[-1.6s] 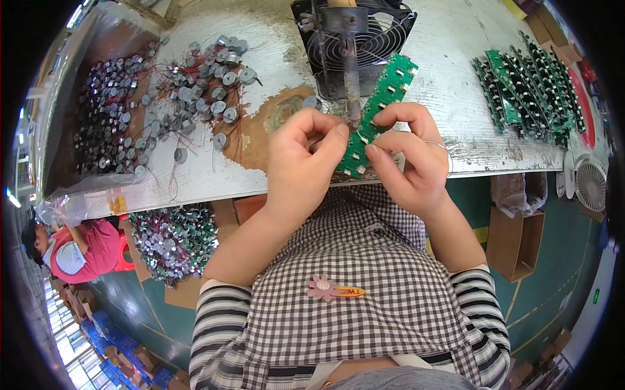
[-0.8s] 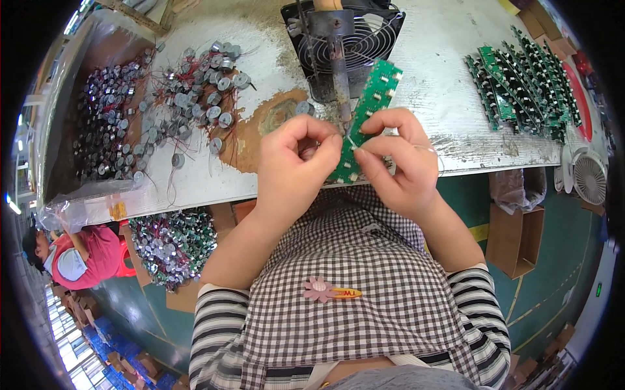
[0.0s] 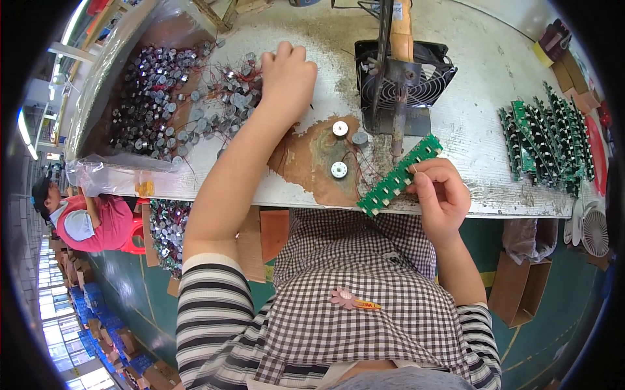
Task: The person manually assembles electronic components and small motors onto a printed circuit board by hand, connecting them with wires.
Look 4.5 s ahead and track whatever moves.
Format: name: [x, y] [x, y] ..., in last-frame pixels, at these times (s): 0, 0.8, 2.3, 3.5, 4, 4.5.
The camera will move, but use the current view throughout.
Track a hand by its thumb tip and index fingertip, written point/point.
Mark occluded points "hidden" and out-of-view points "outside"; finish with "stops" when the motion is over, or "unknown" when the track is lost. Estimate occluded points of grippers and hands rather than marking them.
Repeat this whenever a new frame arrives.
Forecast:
small round wired motor: hidden hidden [302, 56] [302, 56] [302, 56] [311, 70]
left hand: [305, 72]/[308, 67] [253, 45]/[252, 46] [381, 171]/[376, 171] [384, 172]/[375, 174] [331, 79]/[330, 68] [310, 36]/[311, 36]
right hand: [418, 177]/[419, 181] [418, 181]/[421, 181] [403, 187]/[412, 186] [400, 189]/[408, 189] [429, 174]/[430, 178] [428, 175]/[429, 180]

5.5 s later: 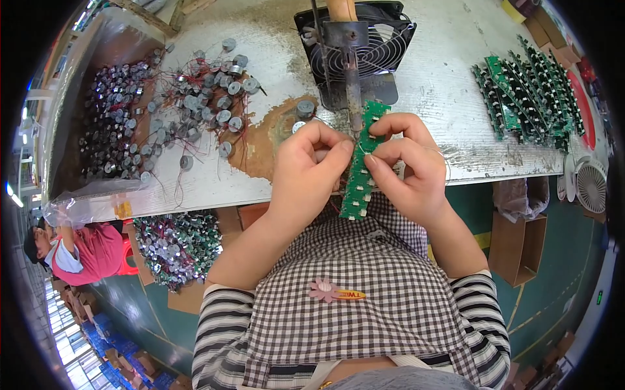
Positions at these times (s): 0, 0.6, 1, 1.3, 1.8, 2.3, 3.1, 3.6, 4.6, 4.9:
green circuit board strip: [362, 161] [364, 165] [362, 161] [357, 170] [357, 176] [356, 176] [350, 179] [354, 172] [357, 179] [358, 185]
left hand: [349, 142]/[347, 144] [350, 152]/[346, 152] [351, 145]/[345, 146] [349, 154]/[342, 154] [234, 66]/[235, 53] [185, 60]/[180, 35] [342, 152]/[339, 157] [346, 141]/[342, 147] [352, 155]/[345, 157] [356, 162]/[347, 157]
right hand: [371, 160]/[380, 157] [373, 167]/[383, 163] [371, 156]/[377, 152] [365, 164]/[372, 160] [393, 142]/[395, 146] [389, 146]/[398, 149] [375, 165]/[379, 163] [371, 154]/[376, 151] [372, 157]/[377, 154] [381, 158]/[386, 158]

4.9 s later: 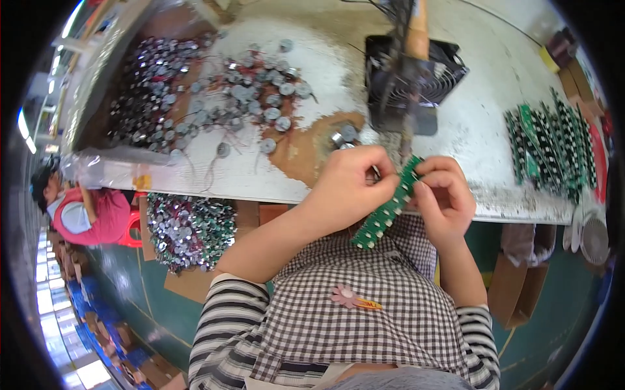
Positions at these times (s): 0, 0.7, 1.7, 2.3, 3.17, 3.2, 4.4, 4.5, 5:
green circuit board strip: [391, 205] [391, 197] [385, 206] [385, 209] [385, 211] [385, 211] [340, 180] [333, 197] [302, 200]
left hand: [393, 184]/[385, 177] [277, 62]/[272, 65] [384, 171]/[380, 171] [388, 170]/[381, 175] [391, 177]/[385, 177] [392, 176]/[385, 176] [292, 154]/[311, 144] [295, 160]/[315, 153] [281, 162]/[290, 175]
right hand: [416, 184]/[421, 184] [422, 181]/[430, 184] [407, 190]/[412, 191] [406, 187]/[416, 187] [405, 183]/[412, 184] [404, 183]/[412, 183] [402, 232]/[404, 228] [391, 218]/[386, 205] [309, 206]/[309, 197]

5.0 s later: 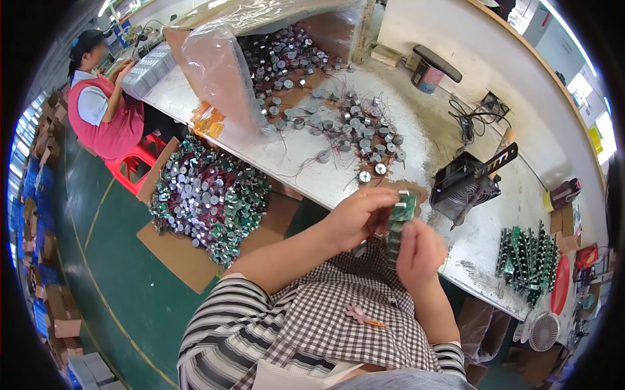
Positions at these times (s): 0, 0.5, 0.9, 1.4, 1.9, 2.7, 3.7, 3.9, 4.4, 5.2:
green circuit board strip: [398, 222] [383, 229] [391, 221] [393, 224] [397, 224] [378, 216] [162, 157] hidden hidden hidden
left hand: [393, 193]/[397, 203] [381, 192]/[385, 197] [382, 199]/[395, 197] [386, 202]/[398, 198] [381, 205]/[396, 209] [372, 206]/[377, 220] [171, 152]/[172, 149] [174, 162]/[172, 161] [185, 180]/[189, 177] [402, 300]/[403, 297]
right hand: [407, 227]/[408, 221] [389, 221]/[391, 218] [406, 217]/[402, 215] [405, 220]/[404, 221] [393, 232]/[398, 233] [392, 230]/[391, 226] [366, 245]/[372, 235] [376, 248]/[380, 239] [377, 260]/[372, 249] [410, 385]/[405, 370]

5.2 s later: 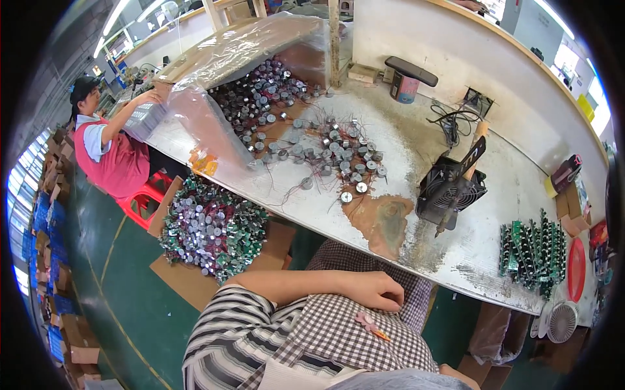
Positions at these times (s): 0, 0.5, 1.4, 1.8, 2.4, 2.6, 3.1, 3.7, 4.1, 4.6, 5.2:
green circuit board strip: hidden hidden hidden hidden hidden [532, 253] [429, 268] [421, 254] [431, 248] [446, 252] [455, 247]
left hand: [396, 310]/[399, 306] [392, 304]/[395, 301] [401, 300]/[400, 290] [400, 287]/[396, 296] [403, 291]/[400, 289] [403, 292]/[399, 290] [418, 268]/[416, 271] [410, 260]/[412, 258] [417, 269]/[412, 262] [307, 173]/[305, 171] [389, 187]/[387, 175]
right hand: outside/[412, 378] [421, 367]/[424, 360] [402, 298]/[412, 271] [462, 281]/[468, 278] [526, 274]/[528, 274] [527, 269]/[529, 270] [411, 296]/[423, 290] [417, 283]/[417, 281] [421, 276]/[423, 272] [441, 268]/[441, 270] [446, 269]/[448, 269]

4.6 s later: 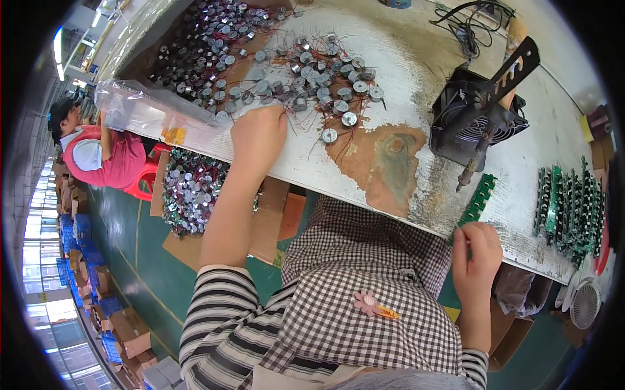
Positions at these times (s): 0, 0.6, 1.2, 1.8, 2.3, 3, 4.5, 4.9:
green circuit board strip: [474, 210] [485, 203] [483, 183] [488, 177] [486, 181] [484, 180] [481, 195] [481, 194]
small round wired motor: hidden hidden hidden [394, 234] [395, 234] hidden [399, 156] [399, 156]
left hand: [282, 113]/[280, 112] [384, 122]/[382, 103] [429, 191]/[425, 190] [439, 193]/[435, 191] [436, 197]/[432, 195] [436, 199]/[431, 197] [269, 137]/[267, 125] [268, 101]/[268, 97]
right hand: [465, 231]/[466, 234] [472, 232]/[474, 233] [455, 221]/[464, 224] [462, 215]/[472, 222] [459, 220]/[470, 226] [455, 219]/[466, 226] [475, 216]/[476, 223] [474, 214]/[476, 222]

